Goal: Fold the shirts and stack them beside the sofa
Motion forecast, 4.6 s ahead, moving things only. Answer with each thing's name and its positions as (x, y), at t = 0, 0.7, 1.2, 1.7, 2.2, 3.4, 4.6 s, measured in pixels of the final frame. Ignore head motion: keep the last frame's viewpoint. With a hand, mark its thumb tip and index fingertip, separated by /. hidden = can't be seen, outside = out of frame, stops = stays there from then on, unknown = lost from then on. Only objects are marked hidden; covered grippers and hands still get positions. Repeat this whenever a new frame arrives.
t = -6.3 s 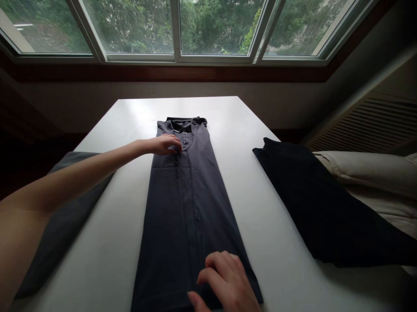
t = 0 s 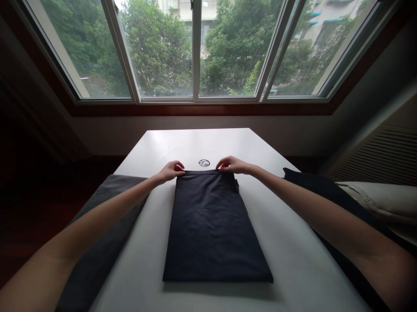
navy blue polo shirt: (212, 225) (215, 228) (236, 229) (299, 138) (396, 149) hidden hidden
gray printed T-shirt: (104, 238) (104, 238) (104, 238) (104, 238) (104, 238) (104, 238) (134, 241)
left hand: (188, 174)/(184, 169) (193, 181)/(190, 178) (205, 168)/(198, 165) (282, 104)/(265, 97) (377, 92)/(368, 84) (209, 266)/(214, 248) (194, 244)/(194, 242)
right hand: (219, 171)/(217, 170) (227, 184)/(224, 178) (249, 181)/(245, 173) (394, 98)/(395, 115) outside (361, 280)/(346, 250) (279, 262)/(270, 240)

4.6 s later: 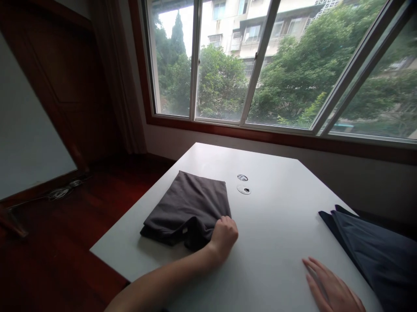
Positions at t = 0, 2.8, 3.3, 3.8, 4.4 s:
gray printed T-shirt: (189, 208) (211, 228) (215, 209) (218, 193) (219, 192)
left hand: (229, 228)/(229, 228) (179, 219)/(176, 215) unknown

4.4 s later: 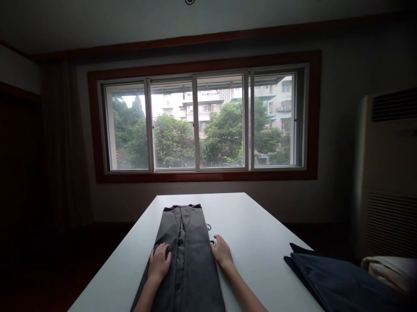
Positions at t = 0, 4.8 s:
gray printed T-shirt: (182, 258) (191, 245)
right hand: (213, 242)/(213, 237) (229, 222)/(226, 220)

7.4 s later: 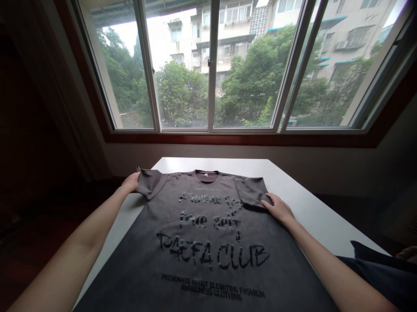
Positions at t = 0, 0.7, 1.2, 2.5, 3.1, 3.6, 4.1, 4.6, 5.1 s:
left hand: (139, 183)/(141, 174) (157, 196)/(156, 191) (155, 197)/(155, 192) (155, 196)/(155, 192) (155, 196)/(155, 192) (130, 194)/(123, 198) (135, 191)/(129, 192) (152, 174)/(150, 174) (175, 193)/(175, 192)
right hand: (263, 200)/(265, 195) (260, 202)/(261, 194) (243, 210)/(241, 200) (309, 207)/(310, 210) (281, 198)/(284, 194) (282, 204)/(285, 202) stops

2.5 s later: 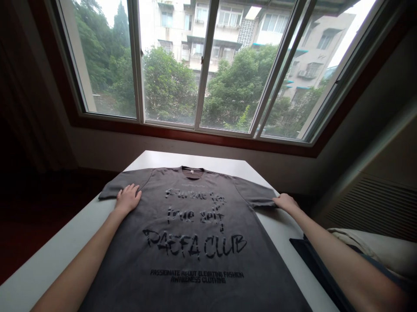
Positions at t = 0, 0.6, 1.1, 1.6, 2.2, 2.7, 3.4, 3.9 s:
left hand: (140, 191)/(138, 187) (140, 191)/(138, 186) (109, 189)/(99, 193) (115, 185)/(107, 186) (138, 168)/(135, 167) (162, 188)/(161, 187) (167, 189)/(167, 183) (166, 190)/(167, 184)
right hand: (277, 201)/(277, 204) (257, 194)/(259, 190) (256, 199)/(258, 197) stops

